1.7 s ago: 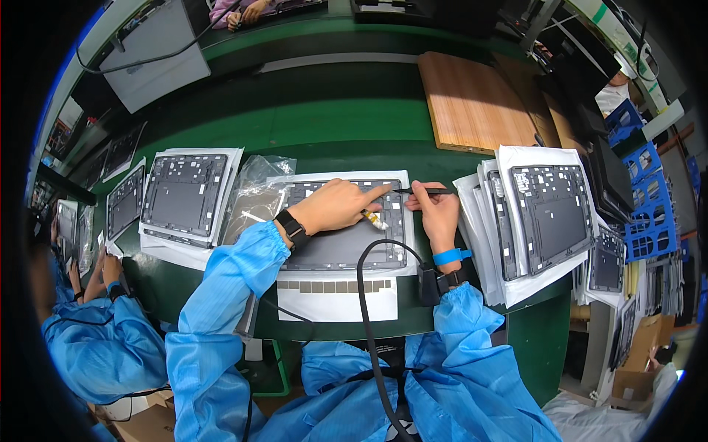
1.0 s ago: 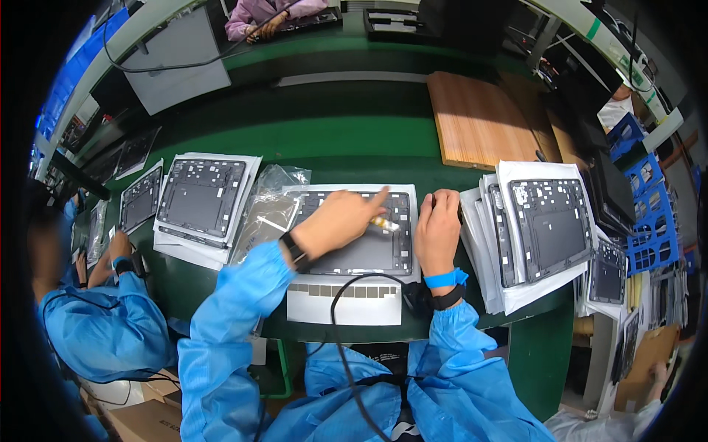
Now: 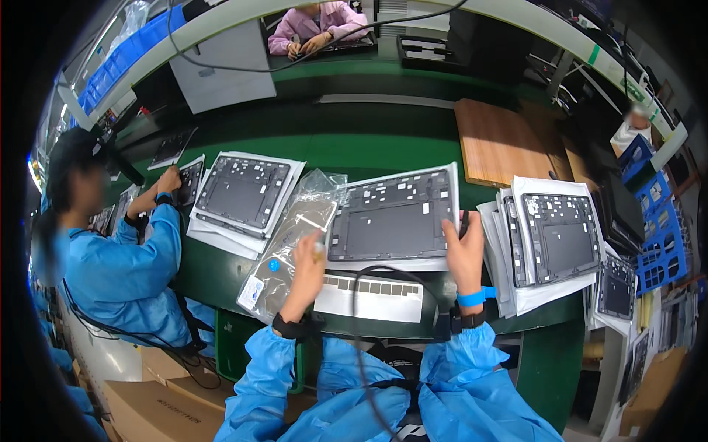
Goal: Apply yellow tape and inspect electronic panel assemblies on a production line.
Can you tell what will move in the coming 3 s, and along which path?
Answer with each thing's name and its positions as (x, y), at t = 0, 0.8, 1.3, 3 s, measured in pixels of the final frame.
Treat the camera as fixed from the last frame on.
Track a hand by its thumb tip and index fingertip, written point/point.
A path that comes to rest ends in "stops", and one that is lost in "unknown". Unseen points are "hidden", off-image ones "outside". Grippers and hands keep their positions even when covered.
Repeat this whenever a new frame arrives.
dark gray tablet panel on white sheet: (392, 218) (404, 134) (359, 126) (312, 125)
black tweezers: (464, 222) (457, 161) hidden hidden
small yellow tool with white wrapped tip: (319, 250) (317, 109) (309, 114) (469, 234)
left hand: (333, 252)/(331, 232) (324, 121)/(328, 126) (310, 119)/(307, 116) (483, 242)/(494, 249)
right hand: (448, 221)/(458, 219) (451, 158)/(454, 160) (497, 342)/(488, 333) (589, 255)/(579, 263)

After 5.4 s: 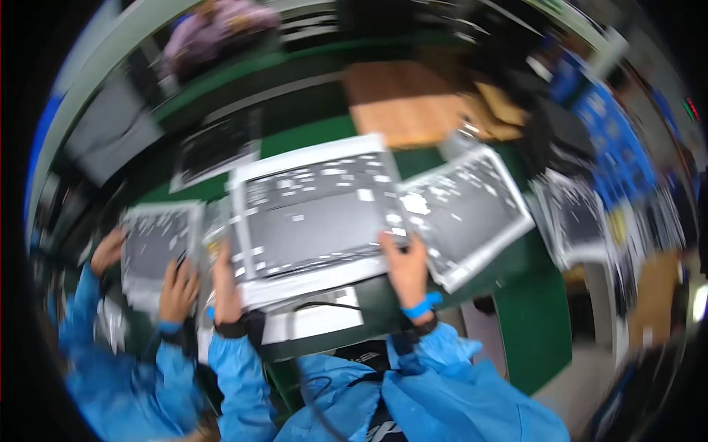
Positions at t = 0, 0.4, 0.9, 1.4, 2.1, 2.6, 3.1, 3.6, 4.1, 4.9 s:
black tweezers: hidden (414, 227) (430, 229) (337, 326) (386, 263) (341, 156) (330, 158) (341, 327) (418, 280) (402, 281)
small yellow tool with white wrapped tip: (214, 243) (214, 281) (209, 324) (305, 320) (335, 262) (303, 181) (300, 181) (293, 320) (349, 325) (369, 328)
left hand: (224, 254)/(229, 243) (221, 270)/(227, 261) (209, 305)/(218, 285) (319, 329)/(288, 288) (347, 346)/(344, 320) (301, 259)/(300, 227) (306, 260)/(309, 231) (305, 325)/(320, 288) (327, 337)/(341, 307) (345, 321)/(374, 296)
right hand: (381, 235)/(390, 232) (405, 226)/(404, 223) (420, 223)/(418, 216) (311, 340)/(304, 325) (350, 265)/(357, 265) (317, 176)/(322, 176) (309, 176)/(314, 177) (319, 323)/(317, 312) (404, 274)/(399, 284) (389, 283)/(395, 279)

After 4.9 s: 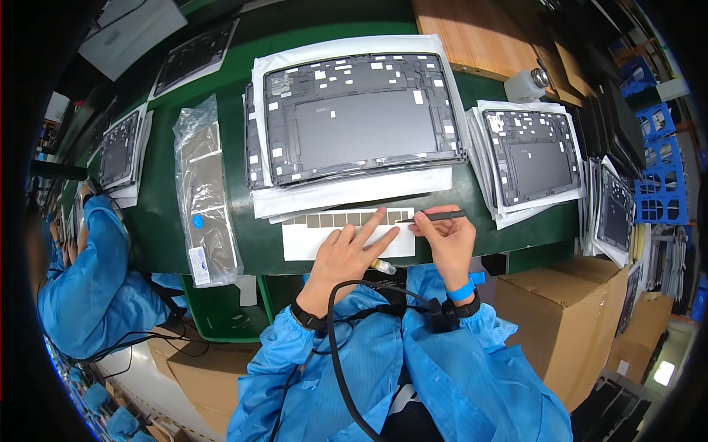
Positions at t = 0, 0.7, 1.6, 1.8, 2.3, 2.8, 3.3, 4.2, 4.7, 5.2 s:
dark gray tablet panel on white sheet: (361, 116) (361, 116) (361, 116) (361, 116) (361, 116) (361, 116) (361, 116) (361, 100) (347, 74) (345, 59)
black tweezers: (434, 217) (434, 219) (470, 54) (472, 62) (468, 64) (464, 64) (462, 72) (468, 75) (471, 44) (472, 36)
small yellow tool with white wrapped tip: (383, 265) (384, 266) (389, 95) (401, 101) (408, 101) (411, 103) (370, 86) (285, 127) (223, 99) (207, 68)
left hand: (355, 251)/(397, 228) (361, 251)/(396, 227) (380, 88)/(410, 68) (389, 93)/(420, 72) (392, 100)/(416, 73) (405, 94)/(422, 69) (344, 91)/(373, 60) (280, 118)/(267, 127) (239, 87)/(269, 88) (225, 58)/(256, 59)
right hand: (419, 216)/(426, 212) (420, 217)/(427, 215) (455, 51)/(458, 54) (458, 56)/(460, 60) (454, 60)/(456, 64) (450, 60)/(454, 64) (460, 61)/(467, 75) (453, 61)/(462, 69) (451, 33)/(456, 47) (453, 25)/(455, 36)

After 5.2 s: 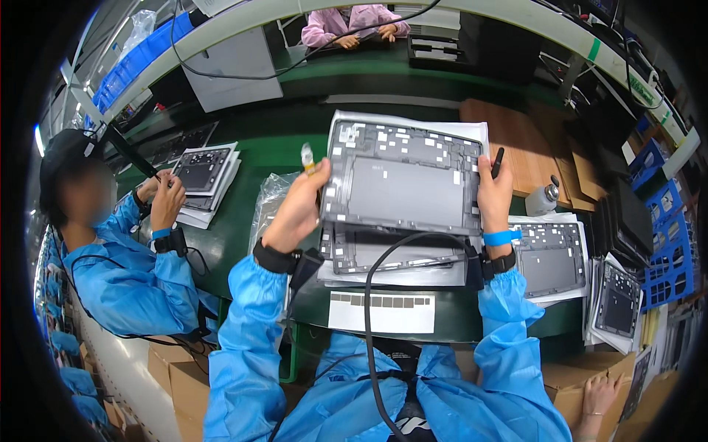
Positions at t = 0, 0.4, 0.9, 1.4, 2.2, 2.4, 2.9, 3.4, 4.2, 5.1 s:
dark gray tablet panel on white sheet: (404, 179) (365, 118) (352, 138) stops
black tweezers: (497, 164) (515, 170) (512, 209) (417, 241) (397, 180) (386, 182) (362, 325) (451, 321) (450, 307) (448, 308)
small yellow tool with white wrapped tip: (308, 159) (303, 105) (317, 115) (405, 235) (377, 194) (366, 214) (328, 284) (383, 347) (403, 341) (402, 342)
left hand: (323, 158)/(342, 164) (314, 113)/(319, 115) (337, 130)/(334, 121) (418, 290)/(395, 226) (377, 263)/(387, 235) (370, 257)/(381, 231) (356, 292)/(388, 282) (366, 333)/(397, 318) (393, 323)/(418, 311) (391, 324)/(418, 314)
right hand: (483, 155)/(485, 163) (507, 155)/(494, 157) (491, 193)/(478, 195) (403, 249)/(405, 235) (385, 189)/(400, 193) (382, 193)/(394, 195) (360, 313)/(356, 297) (441, 311)/(440, 317) (442, 307)/(443, 303) (440, 306)/(443, 305)

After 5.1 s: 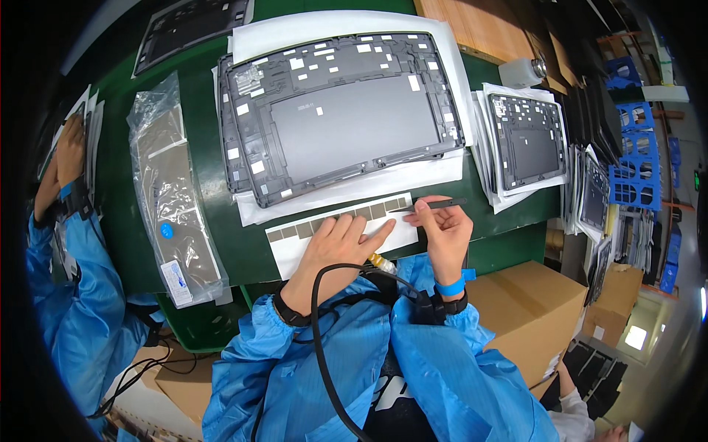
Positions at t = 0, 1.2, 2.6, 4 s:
black tweezers: (429, 206) (429, 207) (422, 212) (465, 36)
small yellow tool with white wrapped tip: (382, 263) (380, 265) (379, 266) (401, 106)
left hand: (359, 241)/(393, 221) (358, 245)/(386, 222) (352, 243)/(389, 224) (389, 75)/(415, 55)
right hand: (419, 205)/(420, 201) (416, 209)/(417, 203) (411, 215)/(412, 211) (455, 32)/(449, 34)

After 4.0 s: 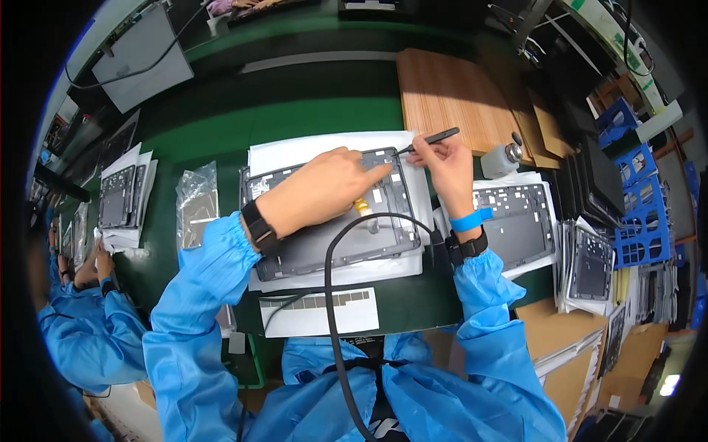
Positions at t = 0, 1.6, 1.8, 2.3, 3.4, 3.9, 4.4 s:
dark gray tablet panel on white sheet: (332, 215) (332, 215) (332, 215) (331, 210) (319, 149) (294, 98) (287, 107)
black tweezers: (429, 140) (454, 134) (422, 138) (426, 161) (432, 111) (460, 151) (469, 155)
small yellow tool with white wrapped tip: (366, 213) (367, 206) (359, 203) (260, 250) (199, 142) (235, 91) (236, 98)
left hand: (356, 189)/(378, 169) (354, 184)/(384, 160) (347, 182)/(370, 159) (248, 233)/(239, 221) (224, 131)/(247, 133) (248, 97)/(254, 96) (233, 104)/(225, 110)
right hand: (418, 139)/(417, 140) (429, 138)/(429, 138) (408, 148)/(419, 143) (404, 165)/(415, 167) (400, 113)/(402, 117) (444, 137)/(430, 140) (451, 140)/(436, 143)

